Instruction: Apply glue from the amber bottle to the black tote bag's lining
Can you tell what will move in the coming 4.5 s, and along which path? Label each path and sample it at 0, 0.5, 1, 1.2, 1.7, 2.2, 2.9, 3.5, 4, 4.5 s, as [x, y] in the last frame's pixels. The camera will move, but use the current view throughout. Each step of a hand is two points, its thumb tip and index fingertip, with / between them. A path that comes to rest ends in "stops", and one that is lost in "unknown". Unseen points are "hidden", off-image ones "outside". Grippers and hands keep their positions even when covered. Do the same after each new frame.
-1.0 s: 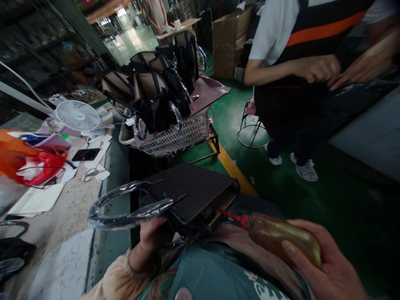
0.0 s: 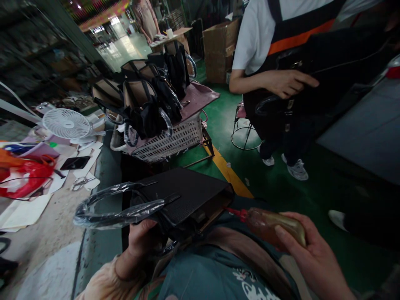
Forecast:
black tote bag with plastic-wrapped handles: [181, 203] [181, 202] [180, 202] [179, 202] [175, 203] [164, 209] [169, 203] [176, 198] [179, 196] [182, 195]
amber glue bottle with red nozzle: [273, 227] [275, 217] [270, 228] [269, 221] [268, 217] [242, 215] [230, 214] stops
left hand: [155, 216]/[153, 201] [156, 216]/[151, 206] [155, 216]/[151, 206] [154, 215]/[150, 207] [153, 211]/[151, 206] [163, 196]/[163, 190] [167, 195]/[171, 188] [175, 190]/[177, 184] [180, 185]/[182, 183] [182, 186]/[184, 185]
right hand: [278, 225]/[281, 217] [277, 214]/[282, 209] [275, 222]/[276, 216] [271, 217]/[276, 211] [270, 215]/[276, 208] [243, 213]/[249, 206] [230, 211]/[236, 206] [229, 216]/[233, 205] [229, 221]/[232, 209] [230, 218]/[235, 208]

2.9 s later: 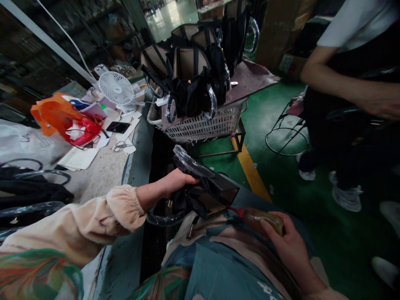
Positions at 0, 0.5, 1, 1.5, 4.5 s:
black tote bag with plastic-wrapped handles: [201, 191] [209, 188] [210, 186] [213, 186] [107, 204]
amber glue bottle with red nozzle: [261, 222] [260, 220] [259, 224] [261, 223] [216, 184]
left hand: [202, 182]/[204, 175] [210, 179]/[212, 173] [213, 175]/[216, 173] [214, 176]/[217, 176] [101, 191]/[109, 187]
right hand: [263, 219]/[268, 215] [260, 224]/[267, 214] [258, 229]/[264, 218] [261, 227]/[269, 218] [215, 186]/[221, 174]

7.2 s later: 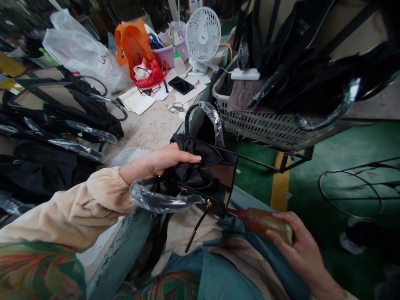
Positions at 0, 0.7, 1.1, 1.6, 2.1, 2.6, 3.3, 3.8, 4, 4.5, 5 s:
black tote bag with plastic-wrapped handles: [199, 177] [203, 174] [204, 174] [205, 173] [206, 174] stops
amber glue bottle with red nozzle: [266, 224] [270, 210] [268, 213] [268, 215] [277, 199] [269, 208] [267, 210] [279, 197] [281, 191] [278, 192] [285, 177]
left hand: [203, 162]/[204, 160] [210, 155]/[209, 156] [212, 153]/[211, 155] [215, 153]/[213, 152] [217, 153]/[214, 152] [217, 152]/[214, 152] [218, 152]/[216, 152] [218, 153]/[217, 151] stops
right hand: [269, 229]/[274, 217] [270, 218]/[280, 207] [269, 220]/[277, 210] [269, 223]/[275, 211] [274, 206]/[286, 197] [269, 216]/[276, 206] [267, 218]/[273, 207] [278, 204]/[289, 196] [279, 199]/[291, 190] [278, 199]/[288, 191] [282, 184]/[298, 176]

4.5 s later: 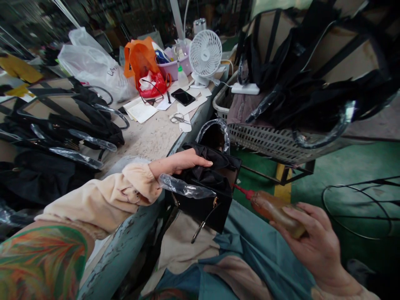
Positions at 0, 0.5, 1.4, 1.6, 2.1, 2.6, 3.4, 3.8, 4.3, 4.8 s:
amber glue bottle with red nozzle: [276, 212] [282, 197] [280, 193] [282, 192] [286, 193] [287, 191] [289, 191] [286, 191] [287, 196] [289, 201]
left hand: [216, 167]/[216, 165] [217, 166]/[217, 164] [212, 165]/[211, 163] [209, 165]/[208, 164] [206, 164]/[205, 166] stops
right hand: [276, 219]/[285, 211] [279, 204]/[295, 197] [278, 202]/[294, 191] [279, 200]/[296, 190] [282, 202]/[297, 192] [283, 200]/[302, 190] [294, 194]/[302, 187] [292, 195]/[299, 188] [292, 198]/[299, 190] [293, 203]/[300, 194]

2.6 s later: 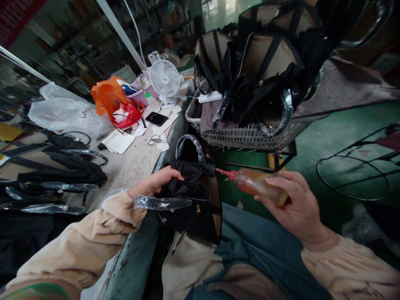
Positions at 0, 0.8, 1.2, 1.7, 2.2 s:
amber glue bottle with red nozzle: [258, 186] [261, 184] [259, 185] [260, 190] [263, 194]
right hand: [259, 195]/[268, 182] [265, 187]/[272, 177] [263, 188]/[270, 178] [263, 191]/[270, 180] [265, 196]/[272, 184]

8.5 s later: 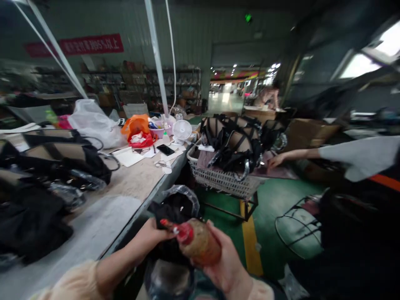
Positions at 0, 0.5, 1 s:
black tote bag with plastic-wrapped handles: [170, 238] [174, 230] [178, 223]
amber glue bottle with red nozzle: [199, 242] [181, 240] [207, 244]
right hand: [206, 221]/[193, 222] [198, 227]/[178, 228] [215, 228]/[201, 223]

